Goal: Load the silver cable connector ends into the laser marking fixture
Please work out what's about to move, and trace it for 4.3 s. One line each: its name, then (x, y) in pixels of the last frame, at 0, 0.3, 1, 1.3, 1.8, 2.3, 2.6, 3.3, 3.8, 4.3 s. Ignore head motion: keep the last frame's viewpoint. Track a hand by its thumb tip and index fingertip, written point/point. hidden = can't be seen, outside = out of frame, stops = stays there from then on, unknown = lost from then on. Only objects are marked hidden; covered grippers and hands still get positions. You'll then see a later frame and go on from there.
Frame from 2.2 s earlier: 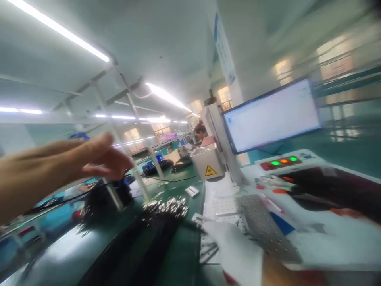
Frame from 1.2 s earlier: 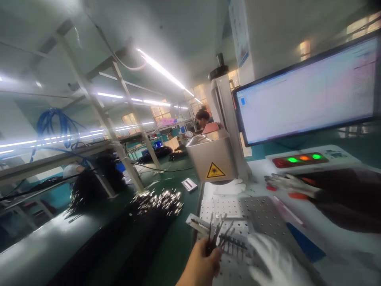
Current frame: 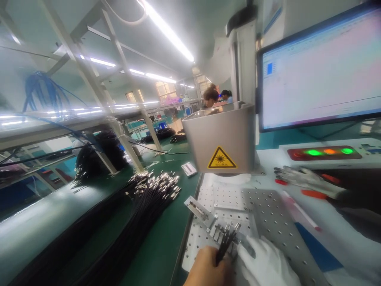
bunch of black cables with silver connector ends: (225, 245) (223, 244) (231, 244) (215, 233) (219, 240) (218, 243) (227, 247) (223, 241) (208, 262) (218, 247)
left hand: (230, 261)/(225, 268) (229, 260)/(222, 265) (241, 262)/(237, 266) (226, 247)/(219, 255) (233, 252)/(222, 255) (218, 258)/(210, 261) (222, 264)/(219, 263) (228, 260)/(222, 263) (213, 250)/(210, 249) (218, 250)/(211, 252)
right hand: (251, 260)/(241, 246) (249, 261)/(240, 246) (247, 258)/(242, 247) (247, 256)/(239, 246) (251, 256)/(240, 246) (250, 258)/(239, 246) (251, 257)/(239, 247) (245, 256)/(236, 242) stops

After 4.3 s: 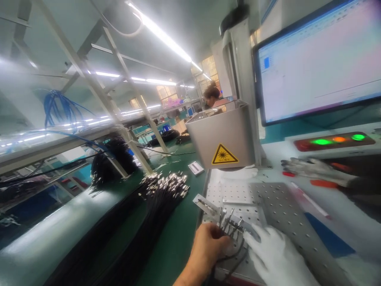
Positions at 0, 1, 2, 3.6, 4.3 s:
left hand: (229, 240)/(223, 243) (229, 249)/(224, 249) (236, 239)/(229, 245) (223, 236)/(222, 241) (226, 237)/(224, 242)
right hand: (255, 244)/(245, 236) (257, 245)/(246, 236) (255, 246)/(242, 230) (252, 245)/(240, 230) (255, 247)/(237, 226)

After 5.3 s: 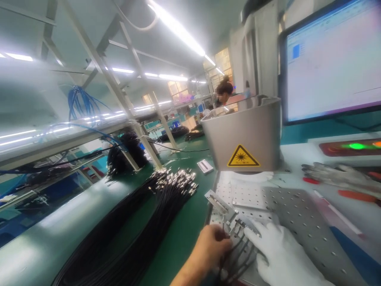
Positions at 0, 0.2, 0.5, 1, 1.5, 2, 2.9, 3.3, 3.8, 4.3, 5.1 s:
bunch of black cables with silver connector ends: (237, 251) (234, 250) (242, 247) (243, 246) (246, 250) (246, 246) (241, 244) stops
left hand: (228, 247)/(226, 245) (222, 239)/(221, 239) (230, 229)/(227, 237) (234, 233)/(233, 238) (236, 237)/(233, 236) (234, 237)/(235, 241) (227, 229)/(231, 235) (230, 231)/(234, 236) (229, 230)/(234, 237) (231, 231)/(233, 239) (231, 231)/(231, 234)
right hand: (265, 253)/(244, 229) (263, 254)/(243, 231) (263, 253)/(244, 229) (265, 253)/(244, 227) (266, 256)/(245, 231) (267, 257)/(242, 227) (256, 247)/(240, 224) (262, 253)/(239, 225) (263, 255)/(238, 224) (259, 249)/(237, 223) (259, 255)/(237, 226)

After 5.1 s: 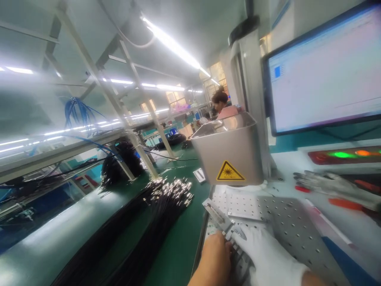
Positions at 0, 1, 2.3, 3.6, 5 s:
bunch of black cables with silver connector ends: (238, 259) (245, 258) (237, 252) (242, 251) (237, 254)
left hand: (227, 243)/(227, 246) (240, 273)/(242, 271) (247, 272)/(252, 269) outside/(257, 267) (260, 284)/(258, 271)
right hand: (255, 269)/(233, 238) (261, 235)/(249, 233) (253, 236)/(248, 239) (252, 238)/(246, 237) (251, 236)/(242, 234)

